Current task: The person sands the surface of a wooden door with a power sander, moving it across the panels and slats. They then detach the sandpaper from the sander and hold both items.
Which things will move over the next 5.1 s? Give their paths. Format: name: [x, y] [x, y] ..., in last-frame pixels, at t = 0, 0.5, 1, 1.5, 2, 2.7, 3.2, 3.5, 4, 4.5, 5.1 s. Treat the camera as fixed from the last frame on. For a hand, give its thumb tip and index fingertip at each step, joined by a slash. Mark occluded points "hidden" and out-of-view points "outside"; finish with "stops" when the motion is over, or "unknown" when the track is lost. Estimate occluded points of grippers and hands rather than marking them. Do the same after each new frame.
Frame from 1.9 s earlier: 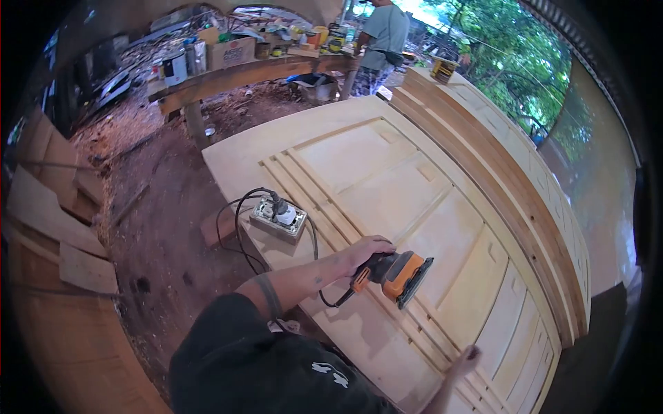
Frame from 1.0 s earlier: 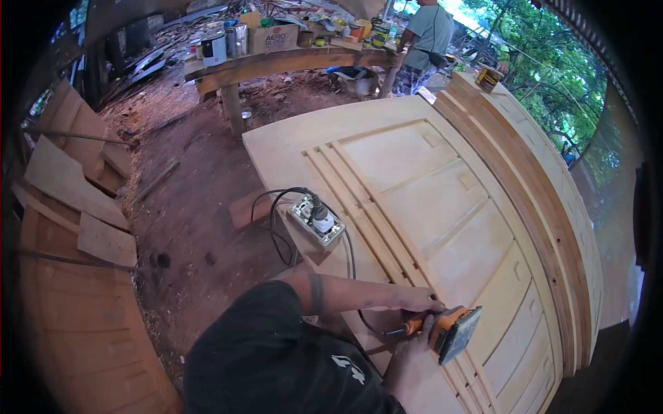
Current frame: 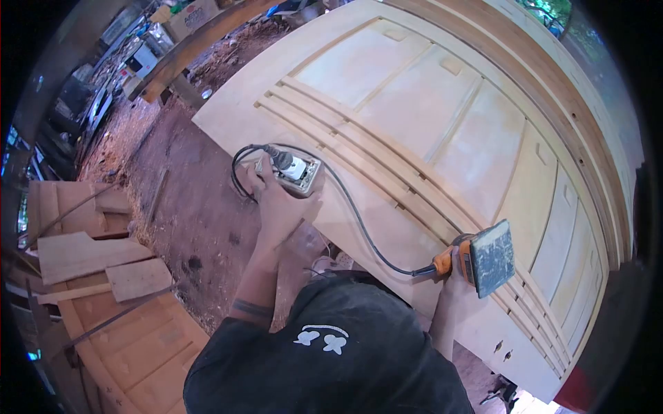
orange and black power sander: [474, 260] [476, 269] [476, 263] [477, 263] [484, 276] [478, 269] [483, 266] [483, 269] [479, 268] [477, 263] [476, 269]
worn dark sandpaper sheet: [492, 258] [491, 267] [487, 258] [486, 254] [491, 271] [485, 265] [489, 261] [489, 264] [485, 263] [484, 258] [482, 263]
power outlet box with white plug: [289, 171] [230, 114] [270, 113] [278, 121] stops
left hand: [316, 193]/[262, 158] [258, 129]/[211, 107] [283, 126]/[238, 115] [423, 251]/[425, 215] [472, 274]/[482, 246] [460, 273]/[469, 236] [459, 271]/[480, 238] [456, 275]/[479, 240] [453, 276]/[478, 244] [454, 268]/[467, 241] [459, 278]/[468, 264]
right hand: [456, 248]/[461, 246] [453, 265]/[468, 261] [458, 263]/[469, 256] [460, 266]/[501, 271] [462, 286]/[495, 292] [459, 285]/[493, 292] [461, 289]/[496, 290] [464, 291]/[498, 290] [463, 294]/[496, 290] [462, 293]/[492, 288] [457, 299]/[473, 301]

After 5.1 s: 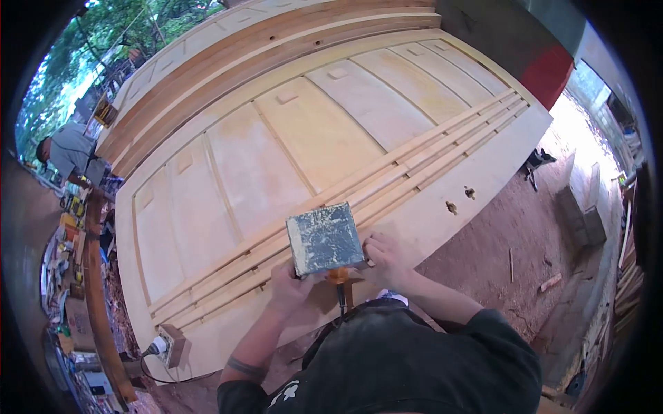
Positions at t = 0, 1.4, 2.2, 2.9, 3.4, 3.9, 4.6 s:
orange and black power sander: [327, 247] [332, 253] [332, 251] [328, 246] [315, 243] [310, 246] [328, 238]
worn dark sandpaper sheet: [324, 239] [331, 248] [333, 245] [327, 241] [305, 283] [262, 291] [255, 288]
left hand: [325, 272]/[316, 258] [305, 246]/[314, 219] [303, 233]/[320, 218] [300, 234]/[294, 229] [273, 286]/[272, 274] [232, 285]/[230, 284] [230, 302]/[234, 298]
right hand: [356, 269]/[362, 257] [354, 235]/[340, 218] [361, 223]/[347, 213] [351, 209]/[338, 205] [326, 265]/[316, 225] [319, 276]/[319, 210] [322, 243]/[333, 206]

